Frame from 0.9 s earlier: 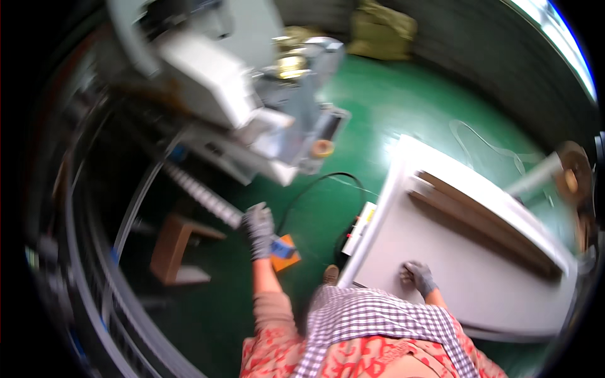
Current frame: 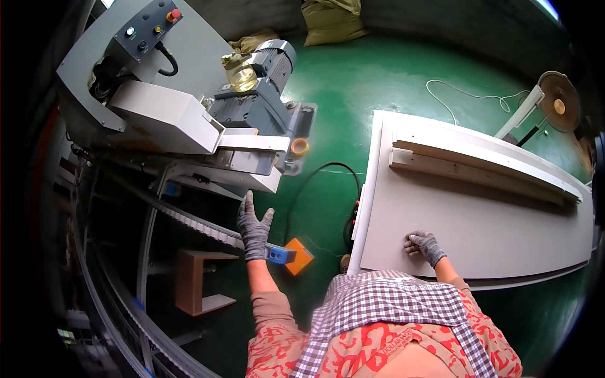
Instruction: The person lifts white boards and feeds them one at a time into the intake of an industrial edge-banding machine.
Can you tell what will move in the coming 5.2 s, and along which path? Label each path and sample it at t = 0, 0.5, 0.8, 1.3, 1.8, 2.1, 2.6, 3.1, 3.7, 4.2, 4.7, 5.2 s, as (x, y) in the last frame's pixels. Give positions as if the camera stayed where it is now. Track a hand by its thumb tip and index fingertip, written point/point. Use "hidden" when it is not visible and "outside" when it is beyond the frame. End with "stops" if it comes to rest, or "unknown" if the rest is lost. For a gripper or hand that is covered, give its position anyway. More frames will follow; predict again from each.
long narrow white board: (253, 143) (281, 140) (295, 138) (328, 143) (418, 164) (427, 166) (475, 172) (499, 157) stops
left hand: (271, 211)/(250, 191) (285, 158)/(279, 129) (301, 151)/(299, 134) (358, 163)/(354, 143) (338, 159)/(344, 130) (342, 174)/(338, 156) (351, 167)/(341, 144) (371, 185)/(363, 169) (397, 194)/(391, 171) (410, 194)/(405, 169) (368, 166)/(355, 141) (285, 180)/(257, 161)
right hand: (411, 236)/(407, 237) (408, 234)/(404, 234) (410, 238)/(407, 238) (396, 168)/(383, 175) (493, 190)/(480, 181) (455, 163)/(447, 164) (471, 170)/(460, 170) (428, 227)/(426, 223) (417, 228)/(414, 224) (420, 226)/(418, 223) (421, 224)/(417, 221) (435, 236)/(432, 234)

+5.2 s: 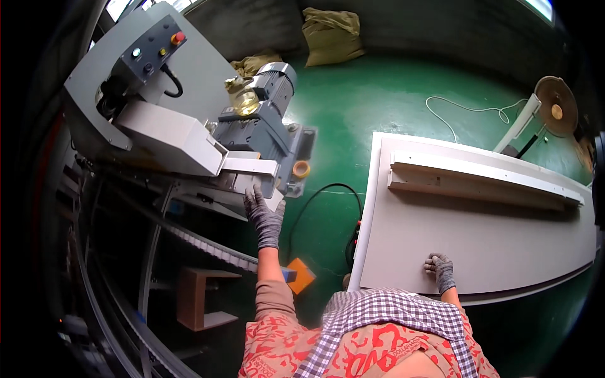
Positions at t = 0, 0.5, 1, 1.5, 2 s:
long narrow white board: (250, 166) (267, 162) (360, 168) (386, 182) (407, 186)
left hand: (283, 203)/(256, 184) (275, 178)/(270, 149) (349, 176)/(348, 150) (379, 198)/(382, 169) (292, 184)/(293, 159)
right hand: (434, 256)/(431, 254) (420, 248)/(416, 246) (409, 229)/(404, 229) (400, 177)/(384, 179) (468, 188)/(460, 187)

